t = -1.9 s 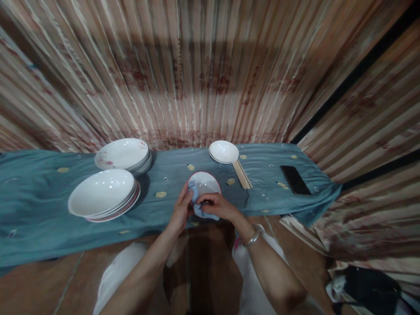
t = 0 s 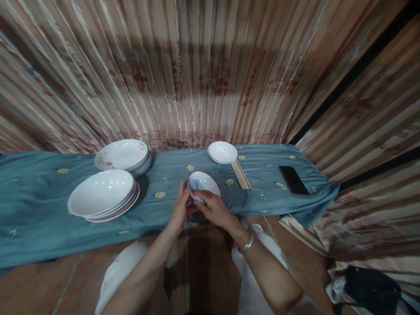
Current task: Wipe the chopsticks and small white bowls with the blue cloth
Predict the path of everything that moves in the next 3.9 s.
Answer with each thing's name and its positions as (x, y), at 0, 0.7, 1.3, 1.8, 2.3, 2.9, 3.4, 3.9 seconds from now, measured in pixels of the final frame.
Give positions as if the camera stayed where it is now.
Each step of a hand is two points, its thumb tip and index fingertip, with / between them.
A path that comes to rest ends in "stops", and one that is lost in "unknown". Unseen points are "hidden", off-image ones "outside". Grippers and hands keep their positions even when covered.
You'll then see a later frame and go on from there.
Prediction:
small white bowl with red flowers: (204, 189) (211, 186) (201, 192) (191, 190) (194, 195) (188, 194) (187, 195) (187, 191)
light blue cloth: (196, 190) (230, 190) (224, 194) (212, 173) (196, 179) (186, 181) (189, 189) (187, 195)
left hand: (191, 188)/(185, 181) (186, 187)/(183, 181) (179, 188)/(188, 183) (175, 184)/(182, 181) (187, 187)/(193, 189) (180, 188)/(185, 186) (184, 191)/(186, 187) (180, 184)/(186, 183)
right hand: (195, 201)/(188, 195) (223, 178)/(221, 178) (216, 177)/(215, 177) (217, 167)/(215, 164) (196, 192)/(191, 177) (185, 200)/(184, 176) (186, 194)/(180, 177) (190, 185)/(185, 170)

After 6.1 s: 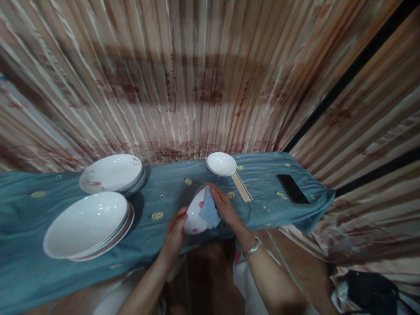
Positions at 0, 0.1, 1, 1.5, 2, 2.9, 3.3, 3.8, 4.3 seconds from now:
small white bowl with red flowers: (199, 213) (198, 213) (190, 216) (188, 214) (185, 213) (180, 203) (181, 204) (195, 211) (195, 213)
light blue cloth: (210, 210) (207, 211) (197, 203) (202, 213) (198, 210) (188, 212) (194, 200) (193, 208) (193, 210)
left hand: (189, 214)/(191, 210) (190, 211)/(190, 208) (182, 213)/(183, 205) (178, 210)/(181, 205) (172, 204)/(174, 202) (166, 200)/(172, 193) (170, 200)/(177, 195) (189, 207)/(192, 200) (190, 210)/(194, 203)
right hand: (211, 190)/(204, 185) (209, 190)/(202, 185) (183, 219)/(179, 202) (204, 194)/(196, 186) (203, 194)/(197, 190) (187, 219)/(196, 196) (183, 222)/(183, 200) (192, 213)/(187, 193) (194, 212)/(187, 195)

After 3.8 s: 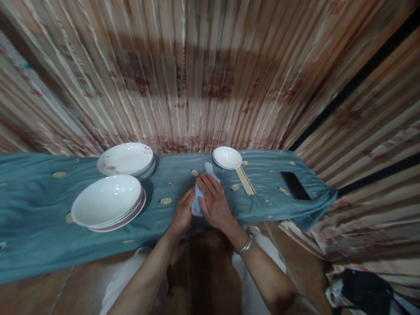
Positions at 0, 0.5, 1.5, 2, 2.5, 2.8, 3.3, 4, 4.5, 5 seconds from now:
small white bowl with red flowers: (202, 196) (202, 197) (204, 197) (203, 195) (194, 195) (193, 194) (190, 192) (192, 189) (201, 190) (207, 197)
light blue cloth: (201, 192) (201, 194) (203, 195) (216, 193) (210, 194) (206, 198) (199, 201) (205, 189) (211, 183) (205, 190)
left hand: (197, 192)/(199, 187) (197, 194)/(201, 190) (199, 197)/(203, 192) (194, 190)/(199, 189) (180, 186)/(184, 183) (178, 187)/(183, 182) (177, 187)/(184, 181) (182, 186)/(188, 183) (188, 188)/(195, 183) unknown
right hand: (199, 197)/(196, 179) (202, 196)/(195, 180) (201, 197)/(196, 181) (216, 175)/(207, 175) (212, 182)/(203, 180) (211, 187)/(207, 181) (197, 203)/(209, 185) (190, 209)/(189, 189) (192, 203)/(191, 184) (206, 183)/(205, 171)

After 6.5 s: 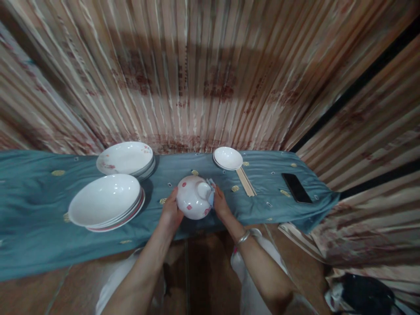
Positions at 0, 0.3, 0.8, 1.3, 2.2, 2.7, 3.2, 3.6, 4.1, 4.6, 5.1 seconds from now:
small white bowl with red flowers: (194, 197) (193, 195) (194, 193) (196, 195) (186, 192) (193, 188) (200, 196) (200, 198) (195, 197) (187, 194) (192, 193)
light blue cloth: (211, 192) (209, 199) (224, 186) (217, 189) (195, 196) (185, 198) (194, 194) (210, 181) (210, 187) (202, 194) (198, 203)
left hand: (178, 187)/(184, 183) (176, 187)/(182, 181) (176, 187)/(183, 181) (179, 188)/(184, 181) (171, 187)/(179, 182) (177, 185)/(185, 182) (193, 191)/(196, 197) (193, 192)/(195, 199) (180, 187)/(187, 189) (171, 186)/(177, 180) (181, 188)/(188, 181)
right hand: (212, 183)/(206, 180) (212, 188)/(209, 181) (236, 176)/(228, 176) (227, 179)/(217, 179) (192, 210)/(201, 190) (188, 208)/(183, 191) (196, 193)/(192, 180) (211, 175)/(204, 176) (208, 181)/(203, 185) (207, 184)/(202, 180) (197, 208)/(204, 188)

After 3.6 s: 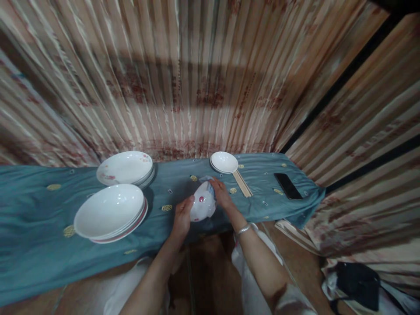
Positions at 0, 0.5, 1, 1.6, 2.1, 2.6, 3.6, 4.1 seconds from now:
small white bowl with red flowers: (202, 202) (196, 202) (188, 200) (193, 198) (199, 194) (210, 201) (204, 201) (200, 199)
light blue cloth: (210, 186) (210, 191) (203, 199) (200, 207) (192, 202) (206, 202) (218, 194) (216, 201)
left hand: (195, 197)/(198, 204) (182, 193)/(188, 195) (173, 193)/(178, 187) (182, 194)/(189, 187) (180, 190)/(194, 186) (207, 191)/(209, 199) (192, 190)/(197, 193) (184, 190)/(190, 184)
right hand: (211, 180)/(204, 181) (207, 186)/(203, 190) (207, 189)/(202, 185) (199, 213)/(205, 193) (193, 213)/(188, 197) (208, 193)/(200, 185) (214, 186)/(209, 188) (218, 186)/(209, 185)

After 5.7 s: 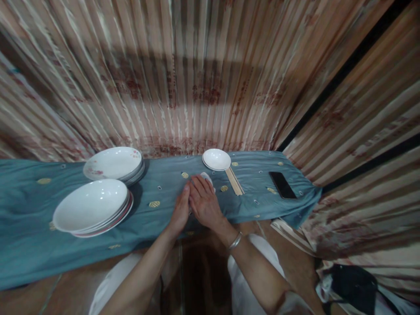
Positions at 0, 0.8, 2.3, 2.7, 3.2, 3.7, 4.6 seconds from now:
small white bowl with red flowers: (203, 187) (202, 194) (186, 189) (192, 191) (193, 193) (187, 190) (192, 195)
light blue cloth: hidden (203, 185) (197, 194) (203, 192) (209, 190) (208, 190) (205, 191)
left hand: (189, 186)/(195, 188) (203, 190)/(206, 192) (177, 185)/(181, 180) (180, 186)/(185, 185) (182, 188)/(186, 187) (173, 185)/(179, 180) (183, 189)/(187, 188)
right hand: (191, 198)/(185, 182) (206, 177)/(200, 169) (193, 195)/(203, 183) unknown

